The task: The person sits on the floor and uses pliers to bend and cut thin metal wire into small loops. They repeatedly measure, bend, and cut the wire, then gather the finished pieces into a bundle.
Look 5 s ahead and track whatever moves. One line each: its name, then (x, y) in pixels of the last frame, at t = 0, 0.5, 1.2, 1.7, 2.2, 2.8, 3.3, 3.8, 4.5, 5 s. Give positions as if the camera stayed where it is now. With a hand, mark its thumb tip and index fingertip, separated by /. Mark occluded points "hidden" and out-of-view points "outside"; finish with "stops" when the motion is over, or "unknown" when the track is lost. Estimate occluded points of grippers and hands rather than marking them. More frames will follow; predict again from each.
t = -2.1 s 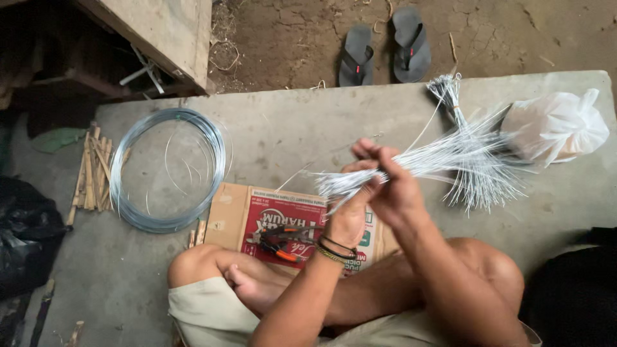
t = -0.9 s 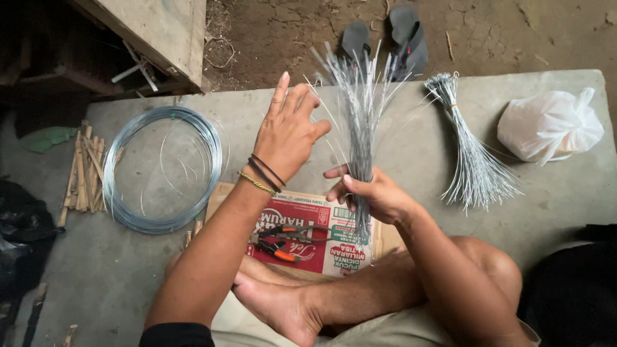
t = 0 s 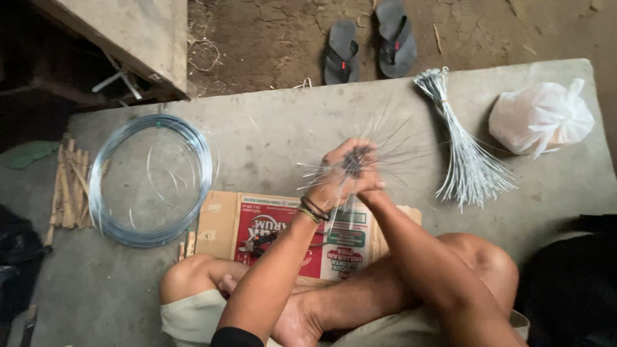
bundle of looped silver wires: (357, 161) (295, 134) (309, 142) (344, 159) (279, 149) (249, 143) (291, 151) (299, 157) (370, 149) (393, 129)
left hand: (386, 187)/(377, 149) (307, 105)/(308, 125) (345, 146)/(335, 145) (370, 173)/(358, 162) (301, 133)/(303, 149) (254, 128)/(269, 146) (328, 145)/(343, 161) (340, 159)/(353, 165) (335, 189)/(318, 168) (325, 203)/(328, 204)
right hand: (341, 164)/(343, 149) (321, 165)/(329, 160) (317, 180)/(322, 173) (332, 170)/(335, 161) (313, 186)/(319, 167) (380, 185)/(389, 128) (361, 189)/(370, 129) (360, 172)/(362, 121) (348, 139)/(355, 147) (358, 132)/(359, 138)

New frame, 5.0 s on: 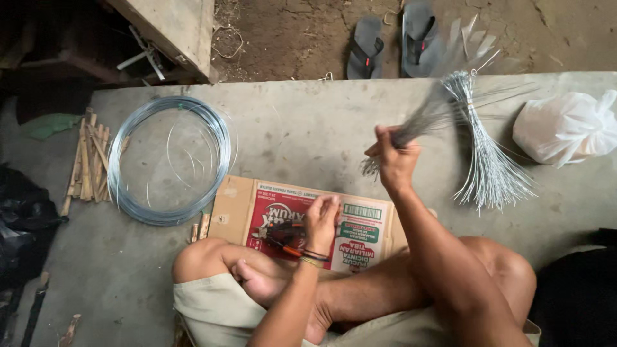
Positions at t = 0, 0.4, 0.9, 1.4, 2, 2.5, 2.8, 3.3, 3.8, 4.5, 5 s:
bundle of looped silver wires: (415, 127) (431, 137) (445, 138) (430, 132) (401, 131) (362, 131) (378, 164) (398, 192) (396, 192) (392, 182) (386, 182)
left hand: (337, 196)/(339, 198) (324, 168)/(353, 148) (326, 151)/(361, 132) (320, 140)/(373, 135) (382, 192)/(358, 162) (342, 185)/(339, 186) (328, 209)/(326, 211) (316, 151)/(330, 151) (339, 138)/(353, 131) (339, 167)/(334, 155) (321, 164)/(314, 160)
right hand: (379, 127)/(379, 134) (394, 131)/(395, 148) (396, 136)/(396, 151) (397, 128)/(401, 145) (383, 131)/(355, 141) (346, 181)/(353, 178) (348, 194)/(335, 174) (340, 186)/(345, 184) (339, 185)/(346, 178) (347, 174)/(357, 166) (342, 175)/(353, 168)

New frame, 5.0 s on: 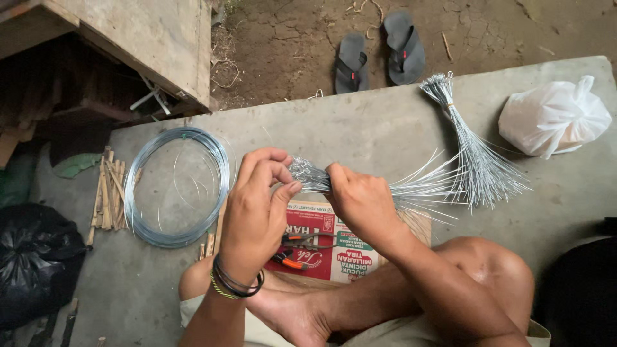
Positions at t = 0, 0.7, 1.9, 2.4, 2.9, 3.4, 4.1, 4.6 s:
bundle of looped silver wires: (371, 191) (368, 190) (231, 218) (276, 193) (321, 165) (328, 160) (319, 173) (236, 195)
bundle of looped silver wires: (467, 143) (467, 143) (464, 137) (408, 111) (354, 146) (356, 149) (367, 145) (366, 173)
yellow rubber band: (449, 106) (449, 106) (449, 106) (399, 79) (353, 122) (361, 126) (369, 132) (341, 171)
left hand: (297, 180)/(289, 176) (357, 205)/(363, 168) (201, 184)/(211, 213) (288, 154)/(277, 145) (348, 140)/(341, 123) (338, 152)/(340, 131) (341, 167)/(339, 154) (270, 177)/(281, 166)
right hand: (329, 188)/(338, 180) (327, 217)/(330, 202) (441, 127)/(476, 102) (400, 122)/(403, 110) (347, 157)/(348, 129) (348, 158)/(354, 124) (358, 146)/(358, 127) (341, 181)/(337, 158)

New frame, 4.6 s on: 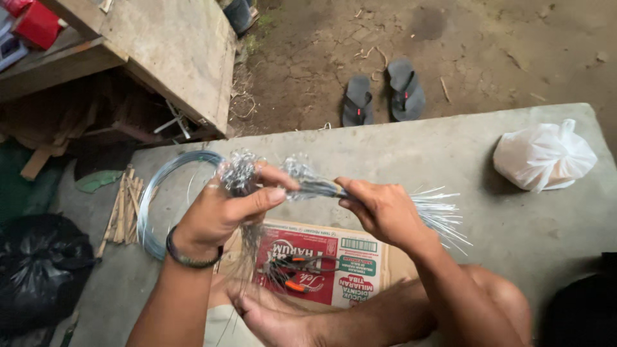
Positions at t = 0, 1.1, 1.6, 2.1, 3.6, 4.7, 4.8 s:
bundle of looped silver wires: (248, 212) (252, 252) (277, 251) (252, 236) (269, 239) (283, 230) (295, 226)
bundle of looped silver wires: (366, 198) (367, 189) (369, 187) (374, 193) (369, 188) (373, 192) (379, 186)
yellow rubber band: (339, 190) (347, 196) (363, 165) (329, 178) (359, 166) hidden hidden
left hand: (279, 196)/(289, 187) (223, 204)/(272, 172) (255, 210)/(284, 174) (286, 241)/(300, 183) (260, 217)/(274, 162) (306, 198)/(309, 170) (313, 196)/(314, 162)
right hand: (344, 205)/(340, 184) (355, 188)/(345, 178) (365, 182)/(357, 180) (353, 195)/(351, 178) (369, 188)/(355, 184) (363, 201)/(357, 195) (368, 185)/(361, 179)

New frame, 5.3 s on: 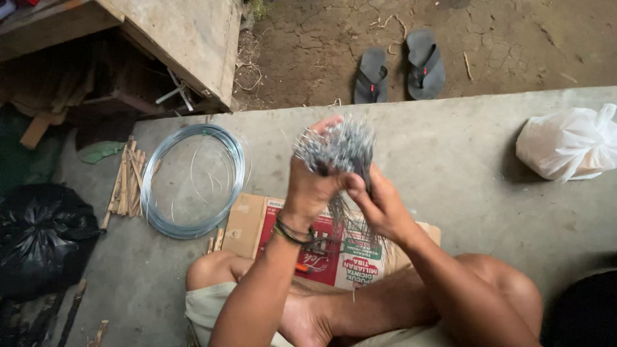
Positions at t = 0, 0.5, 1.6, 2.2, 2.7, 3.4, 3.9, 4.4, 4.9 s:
bundle of looped silver wires: (323, 169) (353, 189) (357, 181) (343, 156) (352, 182) (282, 277) (272, 304) (281, 292) (292, 280)
bundle of looped silver wires: (359, 173) (365, 189) (369, 181) (350, 157) (360, 183) (282, 277) (272, 304) (281, 292) (292, 280)
yellow rubber band: hidden (332, 154) (330, 148) (325, 130) (357, 135) (383, 204) hidden hidden hidden
left hand: (364, 183)/(342, 125) (389, 203)/(362, 138) (400, 214)/(362, 143) (382, 162)/(346, 108) (377, 211)/(380, 114) (332, 271)/(354, 176) (340, 286)/(342, 222) (354, 295)/(348, 227) (357, 302)/(351, 291)
right hand: (355, 192)/(351, 174) (355, 217)/(349, 199) (350, 212)/(347, 189) (343, 202)/(335, 180) (397, 178)/(378, 149) (388, 215)/(365, 172) (324, 310)/(339, 224) (347, 278)/(350, 264) (353, 276)/(357, 265)

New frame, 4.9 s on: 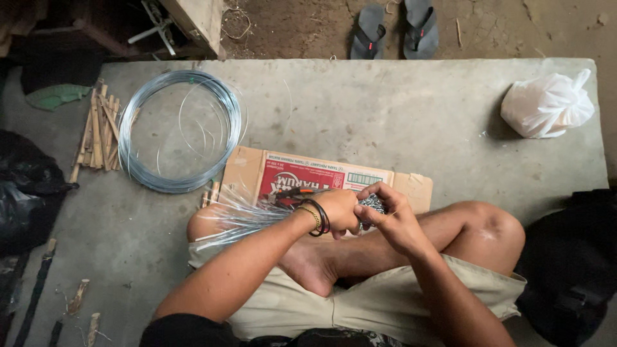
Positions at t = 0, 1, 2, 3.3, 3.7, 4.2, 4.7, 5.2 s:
bundle of looped silver wires: (294, 217) (308, 191) (300, 198) (317, 183) (317, 193) (300, 193) (332, 182) (329, 190)
bundle of looped silver wires: (294, 217) (308, 191) (300, 198) (317, 183) (317, 193) (300, 193) (332, 182) (329, 190)
yellow rubber band: hidden hidden (415, 148) hidden (426, 160) hidden hidden hidden
left hand: (359, 233)/(350, 225) (350, 178)/(347, 171) (366, 203)/(367, 191) (345, 173)/(346, 149) (382, 209)/(382, 165) (360, 189)/(363, 163) (371, 180)/(367, 153) (368, 198)/(380, 168)
right hand: (357, 208)/(360, 199) (355, 222)/(352, 205) (372, 245)/(394, 168) (468, 169)/(435, 171) (513, 182)/(410, 137) (417, 255)/(392, 176) (368, 247)/(375, 200) (390, 250)/(411, 245)

